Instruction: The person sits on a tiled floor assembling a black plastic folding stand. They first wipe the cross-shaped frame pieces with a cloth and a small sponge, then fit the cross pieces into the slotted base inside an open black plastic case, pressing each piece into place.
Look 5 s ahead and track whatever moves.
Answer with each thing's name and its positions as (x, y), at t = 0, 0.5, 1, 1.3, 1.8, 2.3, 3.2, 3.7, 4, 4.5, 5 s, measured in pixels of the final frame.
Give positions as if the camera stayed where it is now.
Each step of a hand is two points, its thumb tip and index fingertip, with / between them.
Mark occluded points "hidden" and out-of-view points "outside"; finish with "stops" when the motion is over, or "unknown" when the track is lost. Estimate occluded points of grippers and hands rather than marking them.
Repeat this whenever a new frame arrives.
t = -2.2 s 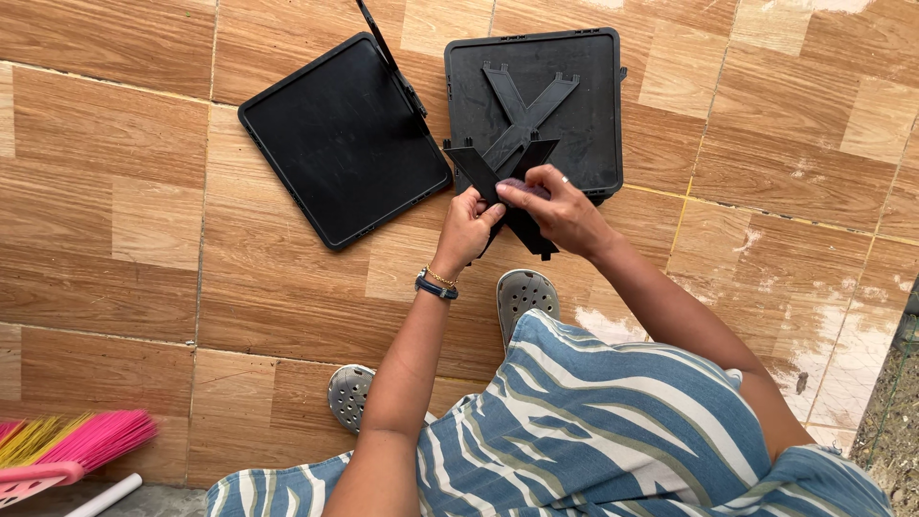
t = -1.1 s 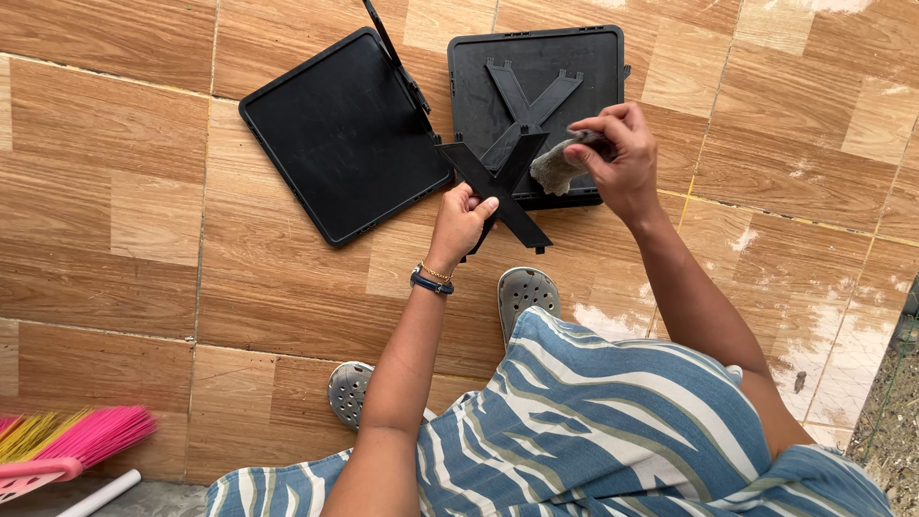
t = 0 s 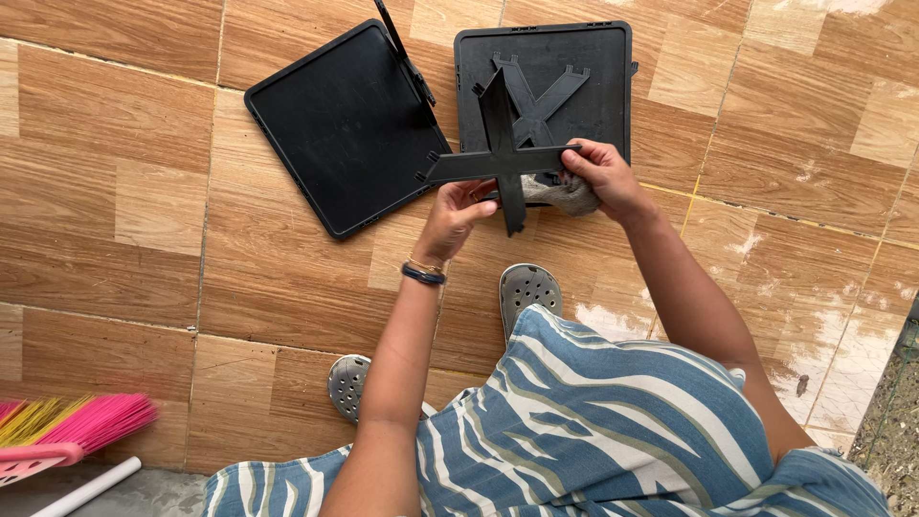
black plastic X-shaped frame piece: (505, 162) (506, 206) (510, 193) (517, 199) (514, 194) (521, 196) (515, 185) (521, 196) (514, 191) (523, 198) (519, 200)
small gray-purple cloth: (561, 190) (568, 192) (519, 185) (549, 174) (527, 192) (569, 150) (567, 151) (564, 150) (576, 138) (540, 145) (553, 150)
left hand: (493, 203)/(494, 177) (501, 213)/(508, 198) (511, 200)/(515, 194) (517, 206)/(520, 202) (519, 204)/(522, 203) (522, 205)/(522, 213) (512, 192)/(516, 197) (517, 204)/(520, 217) (512, 200)/(514, 207) (522, 208)/(523, 217) (516, 211)/(518, 215)
right hand: (563, 155)/(559, 165) (558, 158)/(553, 159) (521, 190)/(503, 175) (551, 147)/(534, 138) (525, 198)/(513, 176) (584, 125)/(573, 115) (570, 145)/(575, 139) (580, 154)/(570, 149) (591, 127)/(586, 120) (557, 150)/(532, 134) (557, 149)/(561, 140)

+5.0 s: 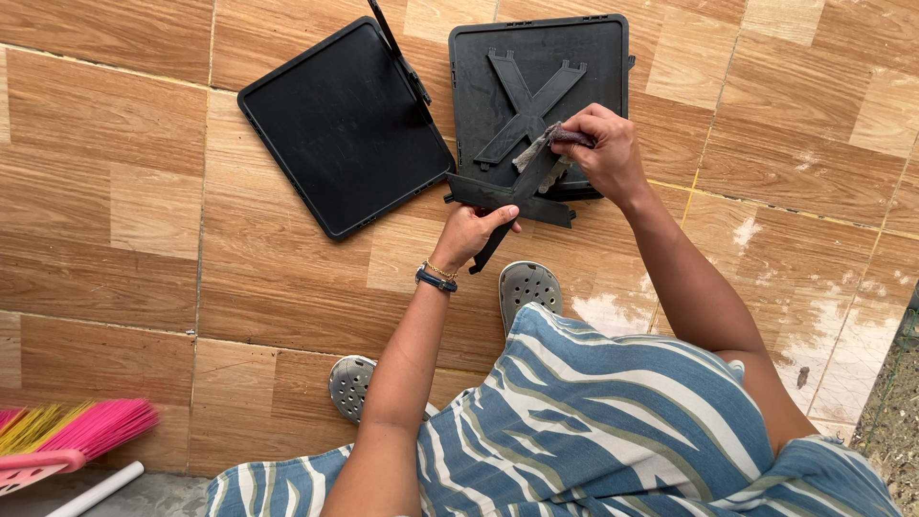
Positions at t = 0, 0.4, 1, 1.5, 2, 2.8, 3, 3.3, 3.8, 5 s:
small gray-purple cloth: (549, 148) (571, 146) (565, 146) (517, 155) (551, 139) (559, 137) (516, 166) (534, 135) (512, 160) (544, 124)
right hand: (553, 146)/(556, 138) (577, 125)/(579, 125) (561, 136)/(568, 128) (532, 171)/(514, 161) (560, 141)/(551, 135) (577, 129)/(571, 117) (530, 189)/(516, 184) (548, 141)/(542, 136) (521, 187)/(504, 172) (548, 126)/(541, 123)

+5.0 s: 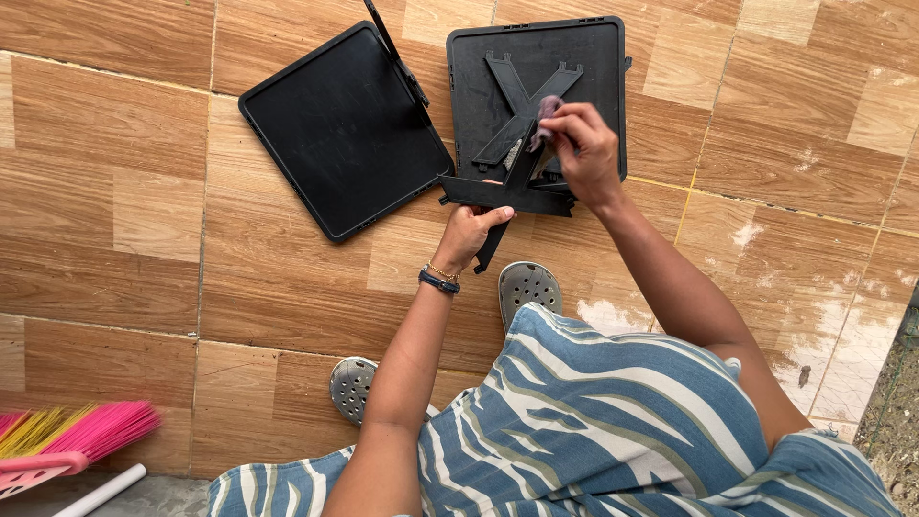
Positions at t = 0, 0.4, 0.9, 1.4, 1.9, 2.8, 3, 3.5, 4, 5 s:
small gray-purple cloth: (543, 126) (510, 166) (557, 134) (517, 156) (513, 164) (508, 167) (521, 148) (518, 159) (529, 138) (558, 131)
right hand: (547, 129)/(540, 125) (516, 189)/(502, 177) (574, 113)/(565, 111) (533, 166)/(520, 163) (520, 184)/(510, 177) (516, 195)/(500, 178) (535, 163)/(516, 154) (532, 175)/(517, 169) (539, 142)/(530, 140) (569, 118)/(560, 106)

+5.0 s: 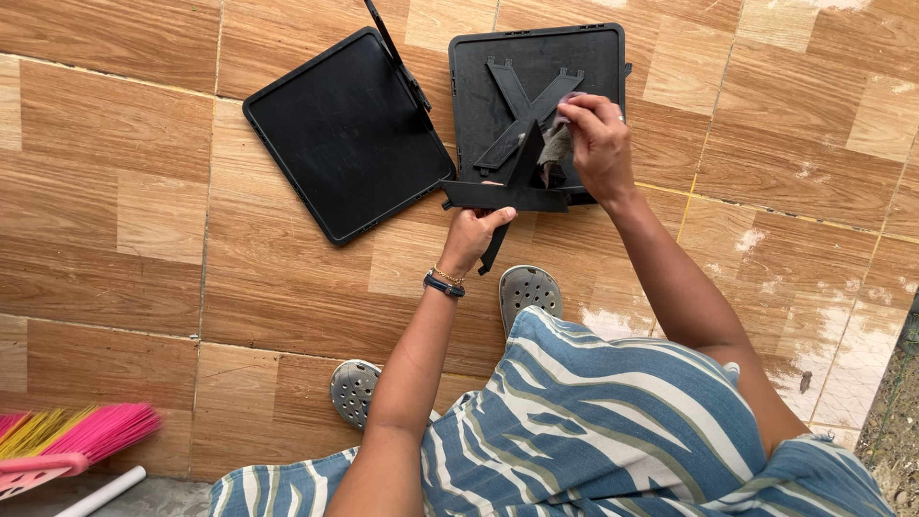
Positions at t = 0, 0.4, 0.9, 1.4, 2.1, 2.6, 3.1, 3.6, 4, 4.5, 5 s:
black plastic X-shaped frame piece: (513, 197) (507, 194) (502, 194) (506, 198) (501, 190) (504, 187) (518, 197) (490, 189) (496, 191) (499, 195) (503, 194)
small gray-purple cloth: (557, 134) (513, 162) (549, 131) (513, 149) (523, 151) (545, 147) (572, 177) (575, 139) (501, 173) (547, 153) (533, 161)
left hand: (514, 210)/(510, 211) (505, 208)/(505, 196) (500, 211)/(499, 205) (508, 211)/(504, 203) (505, 204)/(501, 193) (506, 201)/(504, 189) (445, 206)/(464, 172) (484, 199)/(489, 176) (500, 204)/(502, 184) (492, 212)/(496, 193) (498, 209)/(504, 190)
right hand: (568, 120)/(559, 109) (521, 189)/(511, 181) (561, 126)/(548, 121) (524, 165)/(505, 150) (529, 155)/(527, 148) (560, 147)/(550, 140) (561, 181)/(571, 185) (576, 120)/(570, 119) (509, 202)/(490, 173) (554, 141)/(547, 128) (534, 164)/(518, 153)

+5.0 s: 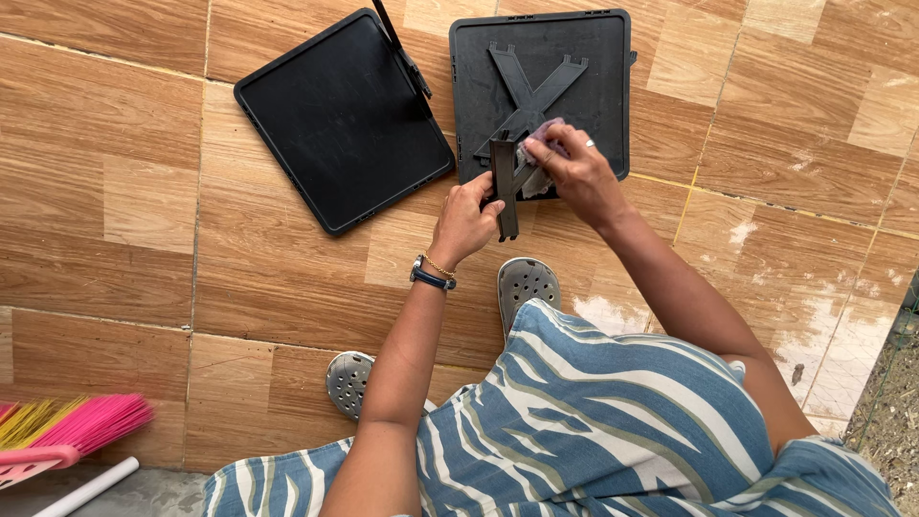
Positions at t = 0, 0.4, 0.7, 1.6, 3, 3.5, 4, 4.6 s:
small gray-purple cloth: (537, 154) (508, 170) (520, 156) (536, 135) (553, 146) (523, 154) (525, 171) (566, 121)
left hand: (500, 203)/(507, 183) (491, 182)/(499, 177) (492, 184)/(500, 179) (497, 184)/(504, 182) (502, 185)/(502, 187) (505, 186)/(512, 183) (503, 176)/(503, 182) (506, 186)/(508, 189)
right hand: (538, 157)/(521, 145) (521, 194)/(503, 182) (534, 170)/(513, 158) (544, 148)/(534, 133) (565, 132)/(564, 127) (542, 163)/(525, 153) (532, 189)/(516, 184) (579, 115)/(566, 107)

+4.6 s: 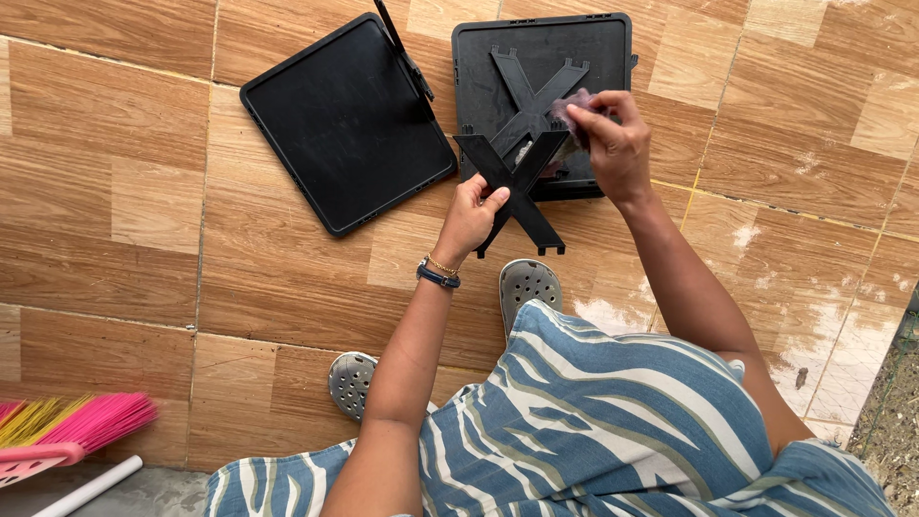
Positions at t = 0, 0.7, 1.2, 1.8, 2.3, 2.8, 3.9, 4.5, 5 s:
small gray-purple cloth: (567, 122) (553, 143) (516, 164) (515, 162) (524, 151) (520, 153) (547, 140) (518, 165) (547, 156)
right hand: (581, 116)/(567, 109) (566, 132)/(561, 124) (537, 172)/(517, 168) (529, 172)/(520, 162) (544, 154)/(529, 132) (529, 174)/(514, 164) (554, 132)/(546, 118) (521, 188)/(502, 162) (556, 137)/(544, 128)

